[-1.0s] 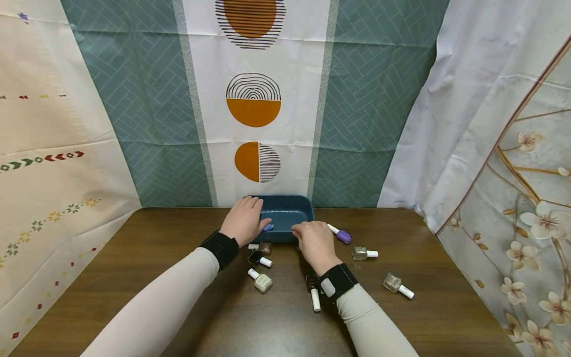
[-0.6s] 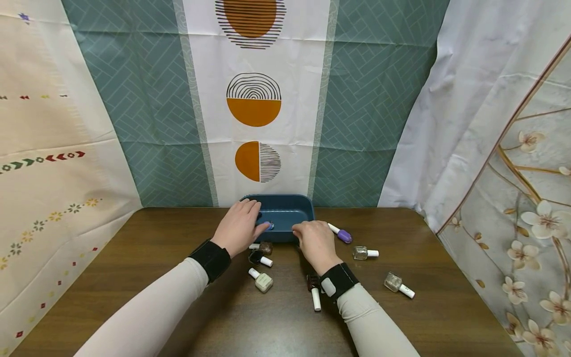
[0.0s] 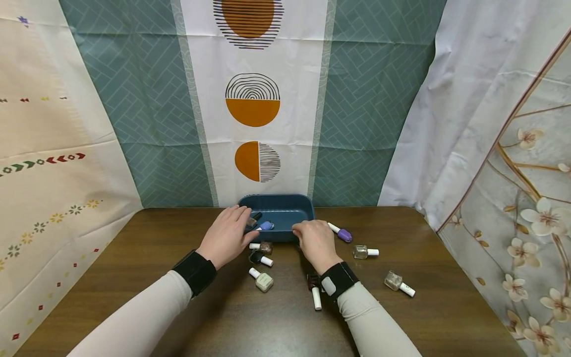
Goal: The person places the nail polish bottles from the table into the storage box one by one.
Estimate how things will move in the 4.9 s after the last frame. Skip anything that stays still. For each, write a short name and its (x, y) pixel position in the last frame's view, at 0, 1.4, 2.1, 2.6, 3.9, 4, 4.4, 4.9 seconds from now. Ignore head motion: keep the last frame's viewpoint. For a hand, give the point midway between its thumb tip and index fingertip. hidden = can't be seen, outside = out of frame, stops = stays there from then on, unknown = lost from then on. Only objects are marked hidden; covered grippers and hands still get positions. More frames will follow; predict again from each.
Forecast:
left hand: (250, 222) (220, 246) (215, 255) (211, 259) (209, 264) (209, 264) (211, 263) (217, 260)

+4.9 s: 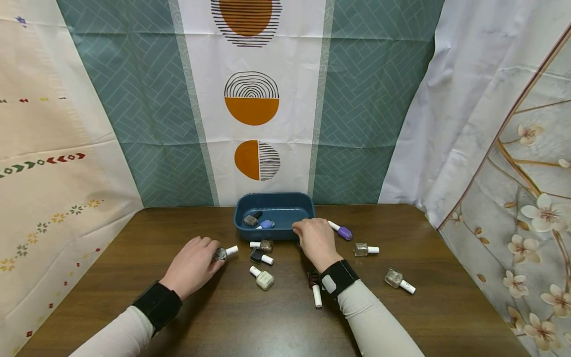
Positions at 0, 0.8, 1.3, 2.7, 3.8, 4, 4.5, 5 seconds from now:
silver glitter nail polish bottle: (226, 253) (244, 237) (257, 225) (279, 213) (284, 219) stops
left hand: (217, 258) (236, 242) (249, 229) (271, 218) (276, 222) (277, 223) (276, 224) (277, 217)

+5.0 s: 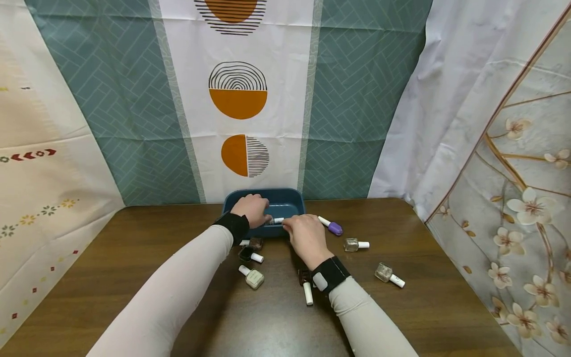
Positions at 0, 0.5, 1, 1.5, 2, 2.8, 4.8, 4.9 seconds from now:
left hand: (266, 214) (267, 206) (265, 207) (263, 208) (259, 213) (259, 234) (250, 279) (250, 280)

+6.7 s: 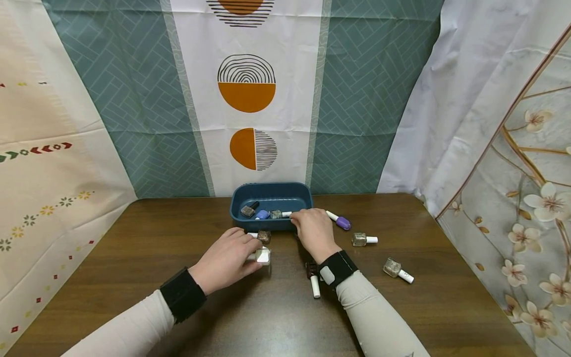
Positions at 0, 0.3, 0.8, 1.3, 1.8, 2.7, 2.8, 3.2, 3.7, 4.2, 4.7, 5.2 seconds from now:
cream nail polish bottle: (260, 256) (261, 249) (262, 229) (266, 214) (268, 205) (264, 197) (264, 198) (264, 200) (266, 203) (264, 206) stops
left hand: (257, 260) (259, 251) (260, 232) (263, 218) (265, 209) (261, 200) (261, 201) (260, 203) (261, 205) (260, 208) (258, 210) (256, 205)

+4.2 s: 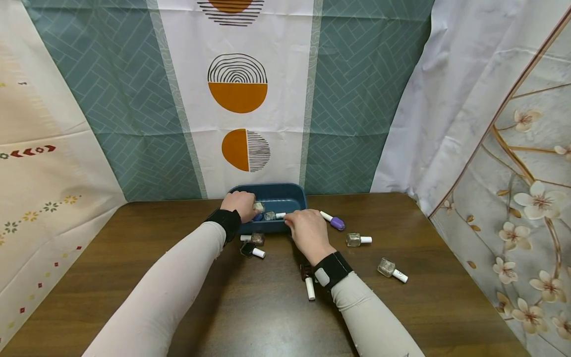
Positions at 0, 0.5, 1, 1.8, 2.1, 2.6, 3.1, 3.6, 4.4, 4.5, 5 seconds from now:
left hand: (254, 210) (252, 212) (249, 207) (248, 202) (248, 208) (249, 215) (250, 226) (250, 238) (252, 251) stops

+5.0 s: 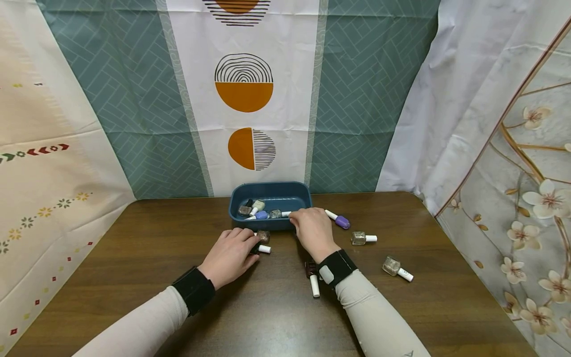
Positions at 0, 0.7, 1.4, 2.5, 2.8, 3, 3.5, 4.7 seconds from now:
black nail polish bottle with white cap: (260, 248) (258, 250) (255, 254) (257, 250) (259, 244) (259, 240) (258, 229) (257, 206)
left hand: (257, 249) (255, 253) (252, 257) (252, 255) (253, 249) (254, 246) (252, 234) (252, 210)

